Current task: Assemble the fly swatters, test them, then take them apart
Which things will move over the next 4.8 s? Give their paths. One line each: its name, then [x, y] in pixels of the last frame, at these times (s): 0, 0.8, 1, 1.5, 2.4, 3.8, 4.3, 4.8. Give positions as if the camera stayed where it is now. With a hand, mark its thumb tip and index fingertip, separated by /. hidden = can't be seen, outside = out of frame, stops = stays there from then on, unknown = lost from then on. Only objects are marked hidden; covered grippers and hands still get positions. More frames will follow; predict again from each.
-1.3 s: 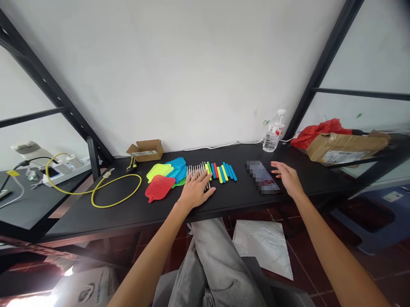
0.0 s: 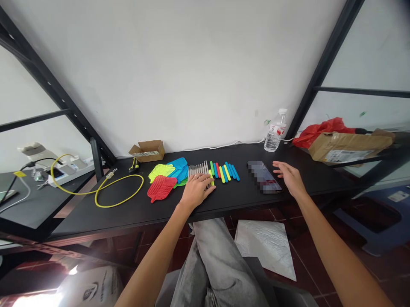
metal swatter rod: hidden hidden hidden hidden hidden [164, 179] [122, 194] [160, 185]
left hand: [214, 186]/[215, 180] [206, 188]/[206, 184] [206, 188]/[205, 184] [206, 189]/[204, 182] [205, 189]/[203, 182] [157, 185]/[160, 182] [114, 199]/[116, 196] [151, 191]/[155, 185]
right hand: [280, 164]/[273, 163] [281, 164]/[274, 163] [281, 164]/[274, 163] [254, 168]/[248, 166] [212, 178]/[213, 185] [218, 178]/[215, 175] stops

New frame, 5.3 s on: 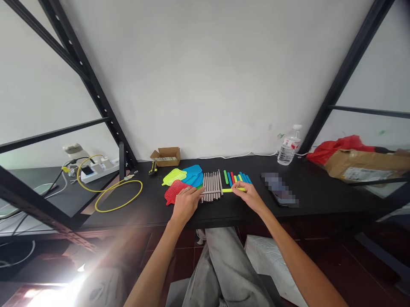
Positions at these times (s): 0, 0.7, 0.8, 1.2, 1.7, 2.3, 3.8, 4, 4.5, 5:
yellow swatter handle: [233, 190] [230, 193] [230, 193] [232, 187] [233, 187] [233, 190] [230, 189] [231, 190] [229, 186] [223, 158]
metal swatter rod: [209, 193] [214, 194] [213, 193] [210, 180] [211, 180] [210, 184] [213, 183] [210, 184] [212, 178] [211, 157]
yellow swatter head: [176, 175] [176, 175] [176, 175] [176, 175] [172, 172] [178, 174] [185, 175] [181, 177] [186, 165] [194, 155]
left hand: [202, 194]/[205, 188] [220, 195]/[220, 190] [220, 194]/[220, 190] [173, 172]/[168, 170] [169, 176]/[162, 179] [191, 176]/[191, 176] [200, 177]/[204, 174] [198, 176]/[201, 175] [201, 169]/[205, 168] [202, 186]/[198, 175]
right hand: [233, 188]/[233, 191] [230, 192]/[228, 195] [229, 192]/[227, 198] [232, 187]/[229, 192] [233, 186]/[230, 191] [233, 188]/[230, 193] [233, 187]/[230, 195] [231, 189]/[228, 190] [229, 185]/[225, 185] [225, 158]/[224, 161]

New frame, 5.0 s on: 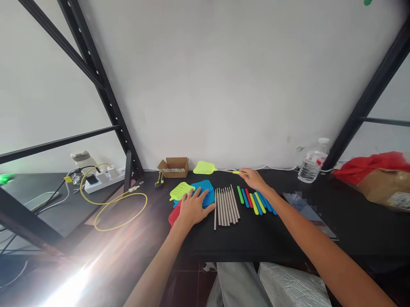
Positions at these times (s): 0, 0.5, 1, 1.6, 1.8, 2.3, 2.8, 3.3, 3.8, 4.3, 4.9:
yellow swatter handle: [238, 172] [232, 179] [237, 180] stops
metal swatter rod: [225, 171] [220, 178] stops
yellow swatter head: [205, 168] [202, 177] stops
green swatter handle: [240, 194] [240, 194] [240, 194] [237, 192] [237, 188] [234, 208] [238, 211] [241, 208] [239, 214] [239, 208] [236, 211]
metal swatter rod: hidden hidden hidden hidden [233, 187] [210, 200] [209, 202] [210, 203] [212, 206] [214, 199] [214, 204]
left hand: [215, 205]/[209, 191] [210, 204]/[207, 194] [244, 208]/[237, 208] [237, 203]/[234, 208] [232, 198]/[231, 207] [216, 200]/[212, 197] [221, 204]/[217, 202] [222, 205]/[219, 203] [230, 213]/[226, 207] [214, 201]/[215, 203] [221, 204]/[223, 204]
right hand: [240, 173]/[238, 175] [236, 178]/[234, 177] [241, 192]/[246, 193] [240, 197]/[241, 194] [240, 191]/[242, 192] [241, 212]/[240, 214] [243, 212]/[240, 211] [245, 210]/[242, 208] [243, 213]/[239, 215] [245, 210]/[240, 211] [243, 213]/[239, 216]

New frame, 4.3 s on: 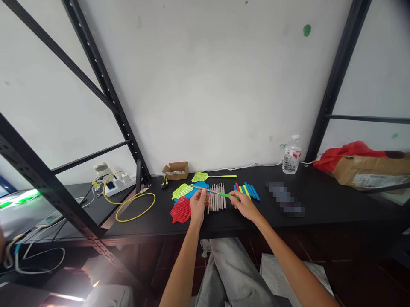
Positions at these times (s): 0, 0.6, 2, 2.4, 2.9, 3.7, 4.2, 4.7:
green swatter handle: [226, 195] [224, 198] [230, 191] [230, 190] [231, 188] [230, 196] stops
metal swatter rod: [206, 190] [207, 193] [216, 183] [218, 181] [217, 177] [213, 193] stops
green swatter head: hidden hidden [204, 193] [200, 186] [197, 176] [186, 189] stops
left hand: [206, 190]/[208, 193] [211, 192]/[214, 193] [199, 197]/[196, 203] [194, 186]/[192, 190] [196, 186]/[192, 186] [196, 191]/[195, 190] stops

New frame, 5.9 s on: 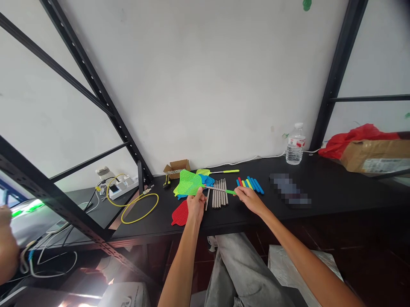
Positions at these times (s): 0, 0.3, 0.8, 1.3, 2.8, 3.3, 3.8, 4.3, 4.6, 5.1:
green swatter handle: [232, 193] [232, 181] [229, 171] [227, 175] [231, 175] stops
metal swatter rod: [216, 188] [217, 177] [217, 171] [217, 175] stops
green swatter head: [190, 183] [191, 174] [201, 170] [199, 174] stops
metal swatter rod: hidden hidden hidden hidden [241, 171] [238, 183] [236, 186] [228, 190] [246, 187] [248, 186]
blue swatter handle: hidden hidden [240, 189] [240, 189] [240, 189] [240, 189] [228, 188] [221, 195] stops
left hand: [202, 188]/[202, 195] [203, 182]/[201, 184] [207, 188]/[203, 184] [210, 192]/[204, 189] [214, 200]/[212, 199] [213, 199]/[214, 197] [219, 198]/[219, 195] [222, 199]/[222, 199] [215, 199]/[219, 193] [216, 201]/[221, 195]
right hand: [235, 190]/[236, 198] [234, 181]/[233, 182] [232, 170]/[231, 172] [230, 172]/[231, 174] [241, 176]/[243, 181] [243, 191]/[243, 189] [228, 189]/[236, 194] [224, 191]/[227, 199] [245, 179]/[239, 189] [248, 180]/[241, 187]

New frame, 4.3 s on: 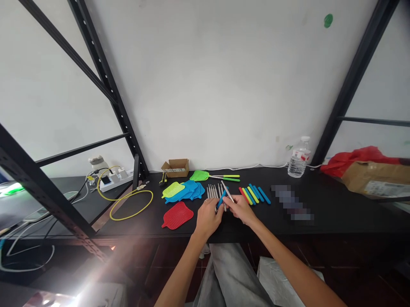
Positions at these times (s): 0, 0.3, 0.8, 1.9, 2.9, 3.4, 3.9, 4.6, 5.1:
metal swatter rod: [230, 195] [249, 195] [252, 194] [250, 196] [248, 194] [250, 185] [234, 187] [235, 187] [219, 200]
blue swatter handle: [221, 200] [220, 198] [221, 200] [227, 204] [228, 204] [238, 206] hidden hidden hidden
blue swatter head: [192, 188] [192, 188] [192, 188] [192, 188] [192, 188] [192, 188] [197, 187] [206, 178] [193, 186]
left hand: [222, 205]/[222, 205] [215, 204]/[219, 198] [215, 206]/[221, 200] [220, 209]/[227, 202] [223, 210]/[227, 205] [213, 195]/[213, 192] [193, 194]/[191, 195] [196, 179]/[197, 177] [199, 188]/[200, 193]
right hand: [225, 196]/[227, 205] [249, 186]/[240, 195] [252, 188]/[243, 194] [240, 195]/[230, 199] [243, 194]/[238, 198] [242, 194]/[236, 196] [239, 196]/[231, 195] [239, 196]/[232, 196] [230, 206]/[226, 214]

